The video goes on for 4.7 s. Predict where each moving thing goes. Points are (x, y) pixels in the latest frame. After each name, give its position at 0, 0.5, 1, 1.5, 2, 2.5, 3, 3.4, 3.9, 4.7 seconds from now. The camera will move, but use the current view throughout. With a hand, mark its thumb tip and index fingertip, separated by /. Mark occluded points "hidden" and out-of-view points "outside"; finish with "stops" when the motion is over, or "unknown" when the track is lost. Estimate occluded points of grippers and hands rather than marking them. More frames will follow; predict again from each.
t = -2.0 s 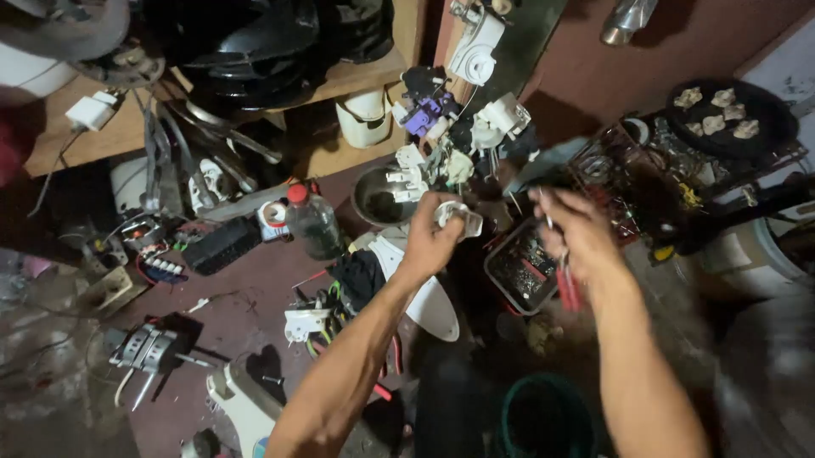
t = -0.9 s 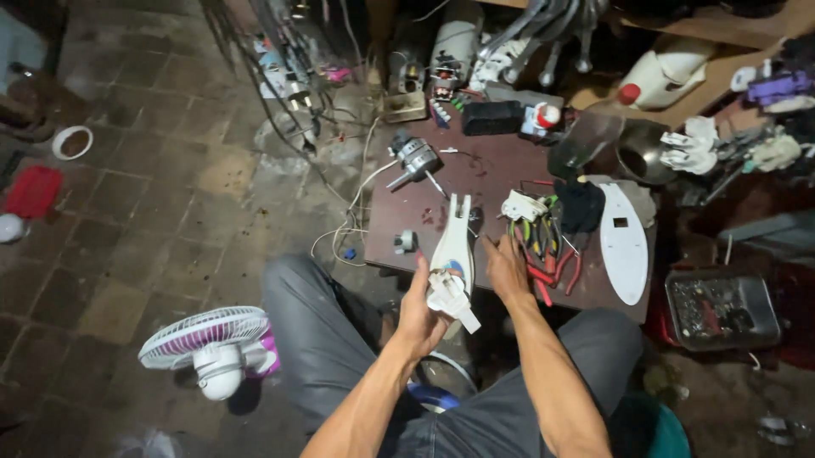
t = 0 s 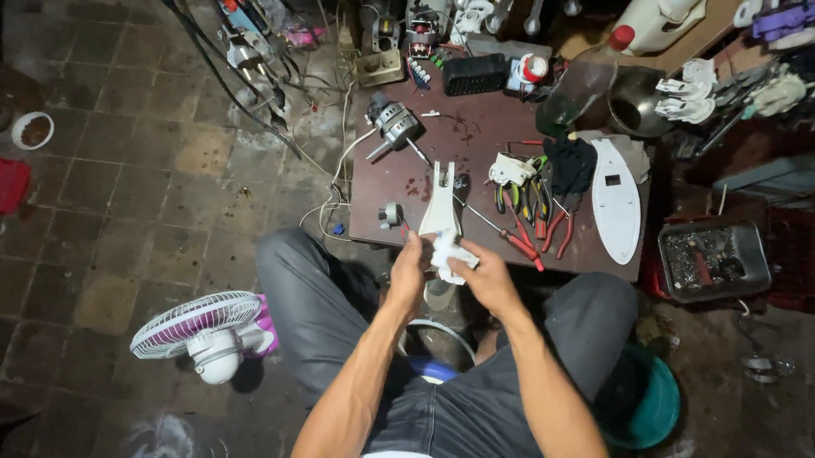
white plastic fan neck joint: (448, 257) (447, 265) (434, 262) (436, 274) (471, 307) (451, 321) (441, 321) (434, 322) (434, 328) hidden
off-white plastic fan neck joint: (511, 170) (511, 170) (511, 170) (514, 170) (486, 238) (478, 265) (455, 269) (456, 271) (455, 275) (461, 281)
small metal spring: hidden hidden hidden hidden hidden (491, 268) (472, 278) (473, 283) (472, 290) (485, 296)
left hand: (411, 230)/(437, 233) (436, 246)/(430, 240) (419, 253)/(428, 241) (430, 239)/(432, 257) (476, 258)/(493, 265) (467, 307)/(477, 260) (470, 295)/(467, 272) (465, 306)/(463, 283) (464, 303)/(459, 289) (469, 311)/(465, 278)
right hand: (448, 266)/(459, 245) (449, 269)/(440, 246) (516, 183)/(539, 181) (515, 171)/(535, 161) (492, 264)/(478, 252) (494, 274)/(503, 269) (476, 274)/(498, 305) (483, 280)/(494, 311) (489, 289)/(489, 314) (498, 295)/(506, 326)

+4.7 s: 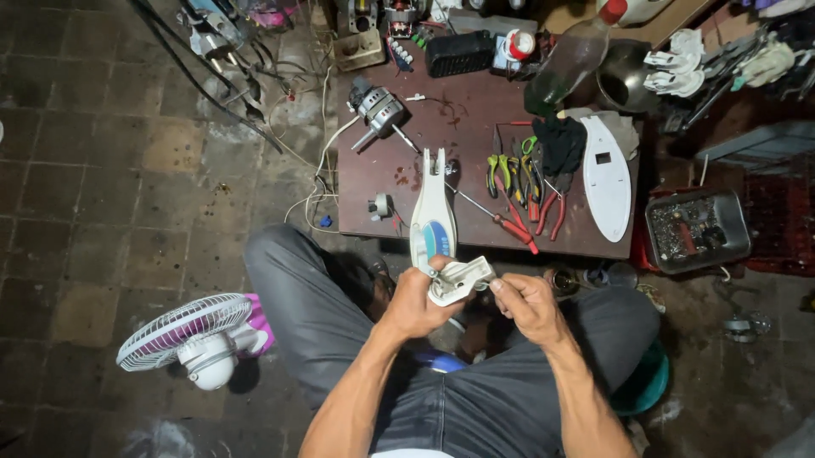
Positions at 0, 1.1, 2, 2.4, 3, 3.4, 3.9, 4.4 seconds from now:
white plastic fan neck joint: hidden (438, 328) (441, 329) (433, 328) (439, 342) (440, 334) (442, 332) (420, 315)
off-white plastic fan neck joint: (460, 280) (460, 286) (456, 276) (448, 274) (452, 286) (448, 277) (454, 273) (423, 260)
small metal spring: (481, 285) (478, 291) (474, 286) (467, 282) (466, 293) (461, 282) (463, 284) (495, 273)
left hand: (466, 302)/(461, 268) (440, 272)/(479, 255) (461, 293)/(475, 261) (445, 270)/(464, 255) (448, 286)/(451, 289) (446, 276)/(449, 263) (449, 299)/(458, 259) (414, 274)/(421, 239)
right hand: (494, 283)/(504, 313) (493, 287)/(494, 313) (495, 277)/(475, 278) (481, 283)/(474, 268) (486, 288)/(465, 282) (484, 267)/(461, 273) (480, 267)/(465, 274) (514, 266)/(499, 274)

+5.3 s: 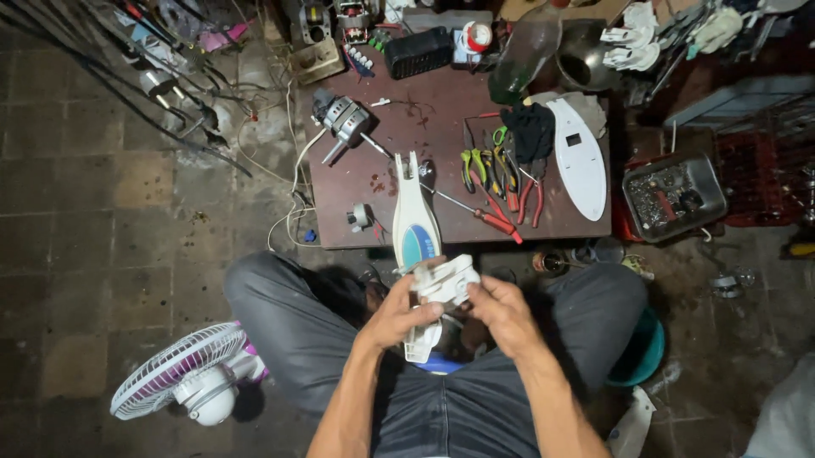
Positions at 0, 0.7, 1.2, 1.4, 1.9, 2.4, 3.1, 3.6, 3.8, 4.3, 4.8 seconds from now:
white plastic fan neck joint: (422, 340) (397, 297) (411, 280) (422, 268) (428, 260) (434, 274) (422, 268) (420, 270) (420, 270) (422, 266) (441, 260)
off-white plastic fan neck joint: (447, 280) (505, 179) stops
small metal spring: hidden hidden (547, 208) (524, 222) (467, 272) (452, 284) (446, 275) (444, 276) (445, 276) (447, 272) (453, 278)
left hand: (445, 314)/(449, 269) (330, 263)/(396, 254) (381, 270)/(407, 247) (405, 260)/(410, 240) (401, 261)/(406, 248) (430, 271)/(419, 250) (442, 277)/(409, 256) (440, 266)/(408, 268) (441, 264)/(408, 267) (441, 260)/(408, 262) (456, 254)/(421, 233)
right hand: (468, 283)/(456, 284) (515, 195)/(526, 184) (548, 211)/(549, 204) (535, 227)/(536, 220) (475, 271)/(473, 264) (463, 283)/(465, 276) (451, 286)/(465, 260) (426, 304)/(461, 269) (433, 301)/(467, 271) (433, 295)/(462, 268) (466, 255)/(457, 241)

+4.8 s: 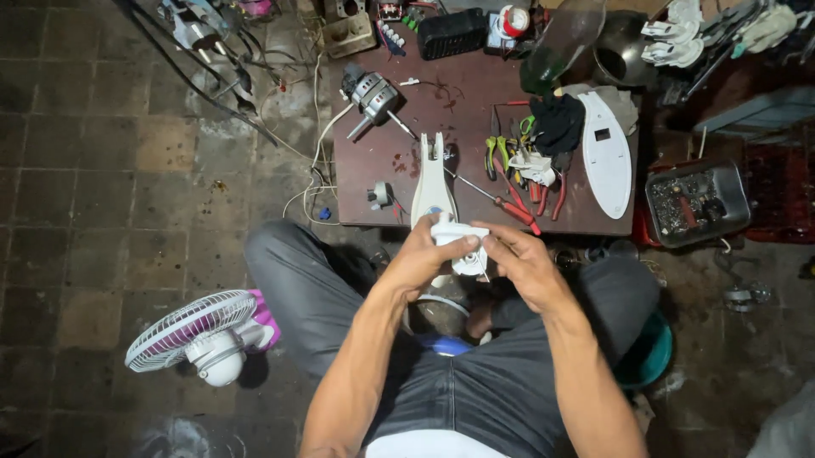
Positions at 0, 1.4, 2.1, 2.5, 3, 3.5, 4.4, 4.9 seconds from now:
white plastic fan neck joint: (461, 244) (472, 206) (477, 214) (515, 193) (531, 155) (508, 176) (497, 159) (462, 150)
white fan stand column with blue label: (433, 195) (433, 195) (433, 195) (427, 212) (420, 216) (407, 207) (410, 213) (396, 210)
left hand: (478, 239)/(442, 216) (467, 204)/(462, 176) (435, 191)/(420, 190) (448, 180)/(417, 161) (455, 214)/(441, 192) (445, 214)/(431, 182) (451, 230)/(445, 192) (423, 221)/(411, 198)
right hand: (487, 241)/(478, 227) (412, 358)/(397, 337) (481, 222)/(479, 210) (509, 207)/(509, 181) (522, 174)/(529, 126) (499, 196)/(507, 147) (488, 181)/(491, 139) (456, 152)/(467, 144)

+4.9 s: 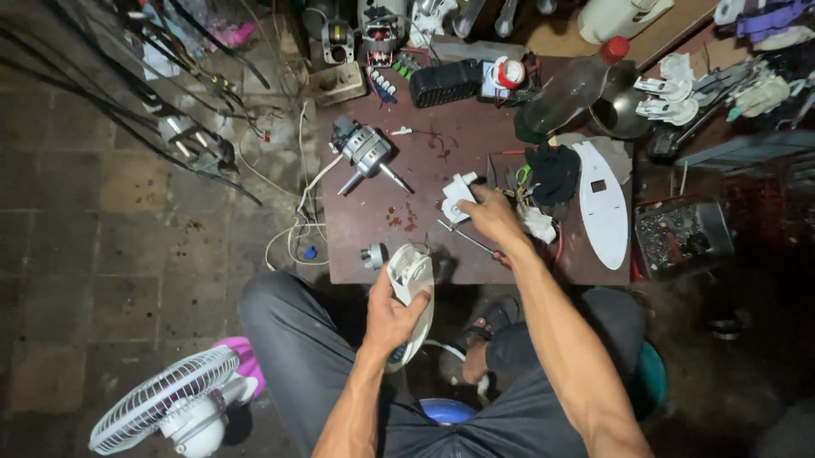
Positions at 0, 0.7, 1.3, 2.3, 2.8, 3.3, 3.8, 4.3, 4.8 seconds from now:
white fan stand column with blue label: (410, 299) (419, 294) (431, 298) (418, 306) (422, 312) (420, 310) (420, 309) (415, 307) (394, 298)
red toothbrush: hidden hidden (536, 247) (500, 248) (500, 258) (483, 255) (482, 272) (514, 241) (527, 227)
left hand: (432, 294)/(417, 267) (438, 289)/(420, 258) (445, 291)/(428, 263) (454, 312)/(446, 274) (453, 318)/(450, 284) (453, 315)/(448, 285) (454, 316)/(449, 288) (445, 310)/(447, 266) (415, 293)/(395, 261)
right hand: (454, 203)/(464, 190) (533, 219)/(541, 207) (535, 256)/(538, 254) (529, 245)/(516, 240) (536, 240)/(515, 249) (526, 247)/(503, 252) (510, 260)/(501, 266) (559, 245)/(546, 235) (554, 242)/(550, 237)

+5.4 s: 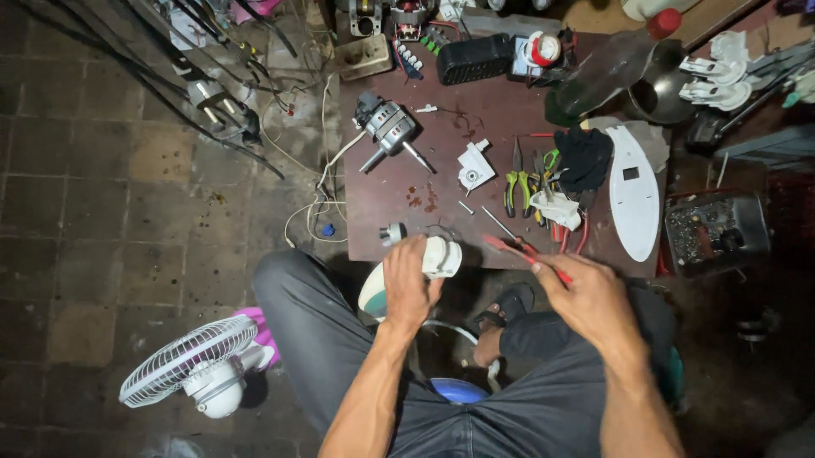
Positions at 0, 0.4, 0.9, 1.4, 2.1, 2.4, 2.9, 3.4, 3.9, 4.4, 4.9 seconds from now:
white plastic fan neck joint: (475, 167) (475, 167) (475, 167) (475, 167) (475, 167) (475, 167) (476, 168) (512, 215) (494, 229) (521, 231) (509, 250)
white fan stand column with blue label: (407, 274) (414, 276) (413, 276) (414, 277) (417, 276) (428, 276) (419, 276) (427, 281) (419, 289) stops
red toothbrush: (527, 257) (491, 282) (481, 286) (500, 268) (542, 196) (548, 187) (556, 174) stops
left hand: (445, 266)/(428, 239) (448, 271)/(432, 239) (447, 272)/(434, 238) (453, 268)/(437, 242) (450, 267)/(432, 244) (453, 271)/(433, 248) (457, 274)/(445, 242) (468, 281)/(464, 246) (470, 287)/(472, 249) stops
right hand: (538, 269)/(534, 262) (511, 292)/(514, 278) (486, 327)/(508, 284) (521, 282)/(523, 271) (556, 205)/(562, 204) (538, 181)/(544, 168) (490, 170)/(504, 162) (527, 239)/(531, 200) (512, 257)/(511, 207) (536, 258)/(539, 207) (523, 280)/(526, 228)

